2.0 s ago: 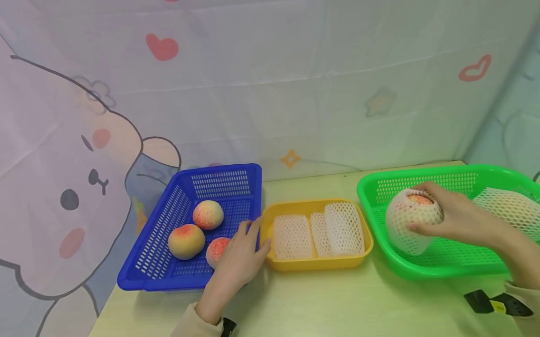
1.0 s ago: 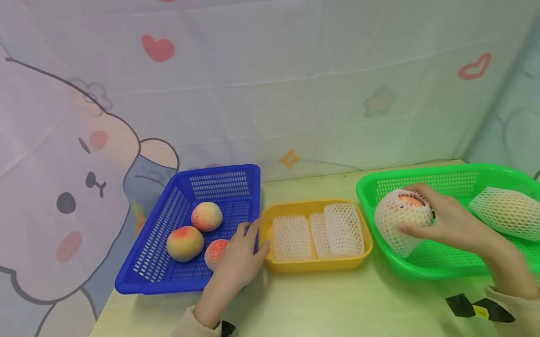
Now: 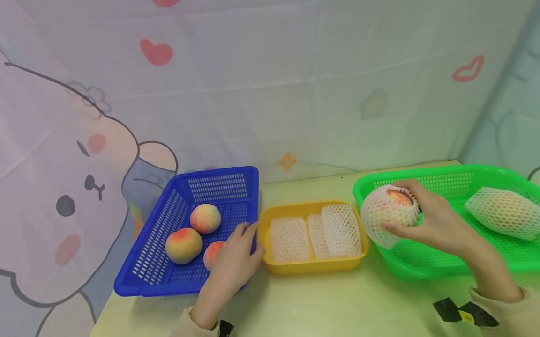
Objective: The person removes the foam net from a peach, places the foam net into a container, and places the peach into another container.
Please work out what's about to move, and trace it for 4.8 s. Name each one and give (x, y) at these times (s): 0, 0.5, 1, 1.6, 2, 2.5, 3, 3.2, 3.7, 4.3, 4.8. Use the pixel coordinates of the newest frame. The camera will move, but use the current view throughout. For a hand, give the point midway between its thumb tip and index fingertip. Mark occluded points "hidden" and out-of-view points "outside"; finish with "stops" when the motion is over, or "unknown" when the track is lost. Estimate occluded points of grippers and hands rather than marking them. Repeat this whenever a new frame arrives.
red-speckled yellow peach: (392, 211) (378, 209) (367, 213) (357, 214) (347, 219) (335, 220) (329, 223) (328, 224) (324, 229) (318, 233) (316, 233)
white foam net sleeve: (388, 216) (373, 215) (361, 219) (353, 221) (342, 224) (331, 226) (323, 228) (321, 228) (316, 233) (312, 235) (311, 236)
left hand: (258, 228) (262, 227) (265, 227) (277, 230) (289, 237) (292, 245) (288, 242) (288, 238) (295, 241) (296, 245) unknown
right hand: (375, 205) (364, 201) (355, 206) (350, 207) (343, 211) (335, 214) (332, 217) (330, 217) (328, 218) stops

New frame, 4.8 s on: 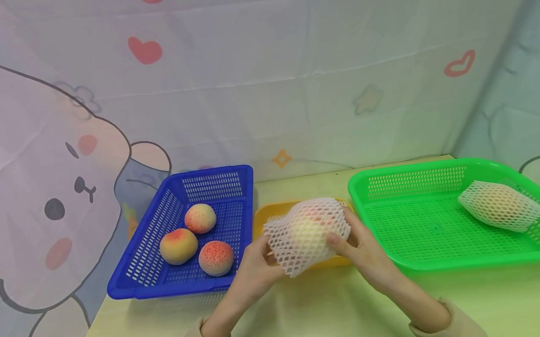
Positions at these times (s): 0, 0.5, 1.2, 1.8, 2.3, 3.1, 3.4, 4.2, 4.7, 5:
red-speckled yellow peach: (311, 231) (308, 235) (305, 239) (301, 242) (299, 243) (296, 240) (293, 240) (287, 238) stops
white foam net sleeve: (306, 234) (305, 238) (304, 238) (305, 238) (306, 239) (305, 235) (306, 233) (314, 226) (320, 221) (323, 220)
right hand: (319, 216) (318, 218) (318, 218) (318, 219) (319, 221) (323, 217) (327, 215) (333, 210) (339, 207) (344, 207)

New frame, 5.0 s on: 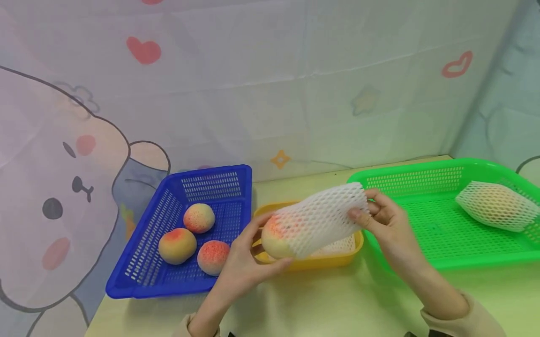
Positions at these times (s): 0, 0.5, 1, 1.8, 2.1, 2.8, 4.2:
red-speckled yellow peach: (284, 236) (282, 239) (267, 238) (246, 232) (235, 232) (219, 229) (220, 211)
white foam net sleeve: (321, 219) (327, 217) (331, 207) (320, 204) (316, 204) (305, 213) (306, 229)
left hand: (284, 232) (281, 235) (264, 234) (246, 228) (237, 229) (223, 228) (223, 210)
right hand: (342, 206) (348, 206) (347, 207) (330, 211) (326, 215) (309, 221) (296, 234)

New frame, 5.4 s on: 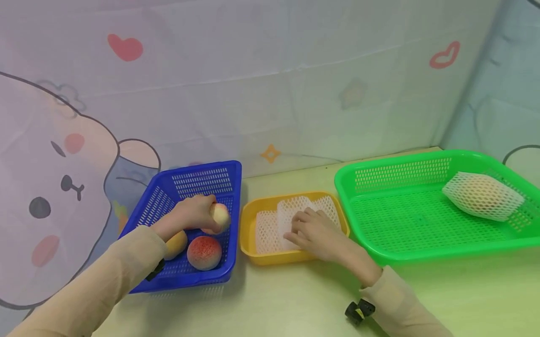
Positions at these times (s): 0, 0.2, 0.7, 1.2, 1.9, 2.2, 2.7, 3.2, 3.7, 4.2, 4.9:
left hand: (219, 214) (220, 217) (222, 219) (214, 216) (215, 215) (214, 218) (217, 222) (223, 228) (227, 235) (234, 236) (238, 237)
right hand: (287, 234) (287, 233) (287, 232) (288, 233) (288, 230) (288, 229) (289, 226) (290, 225) (296, 224) (304, 223) (317, 226)

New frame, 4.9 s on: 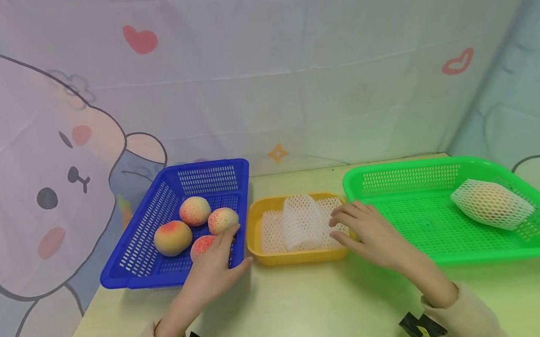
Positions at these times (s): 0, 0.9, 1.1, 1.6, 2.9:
right hand: (326, 227) (356, 233) (370, 233) (391, 236) (418, 225)

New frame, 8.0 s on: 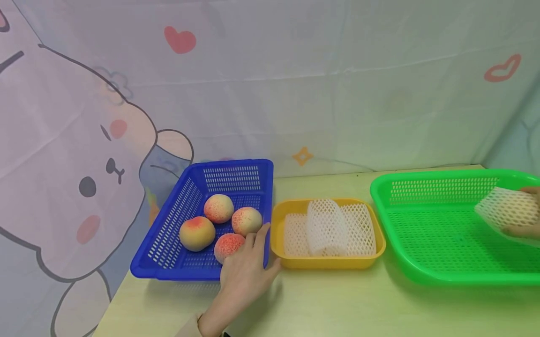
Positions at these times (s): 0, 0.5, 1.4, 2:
pale peach wrapped in foam net: (512, 213) (507, 206) (492, 209) (483, 208)
right hand: (495, 201) (493, 198) (477, 204) (469, 203)

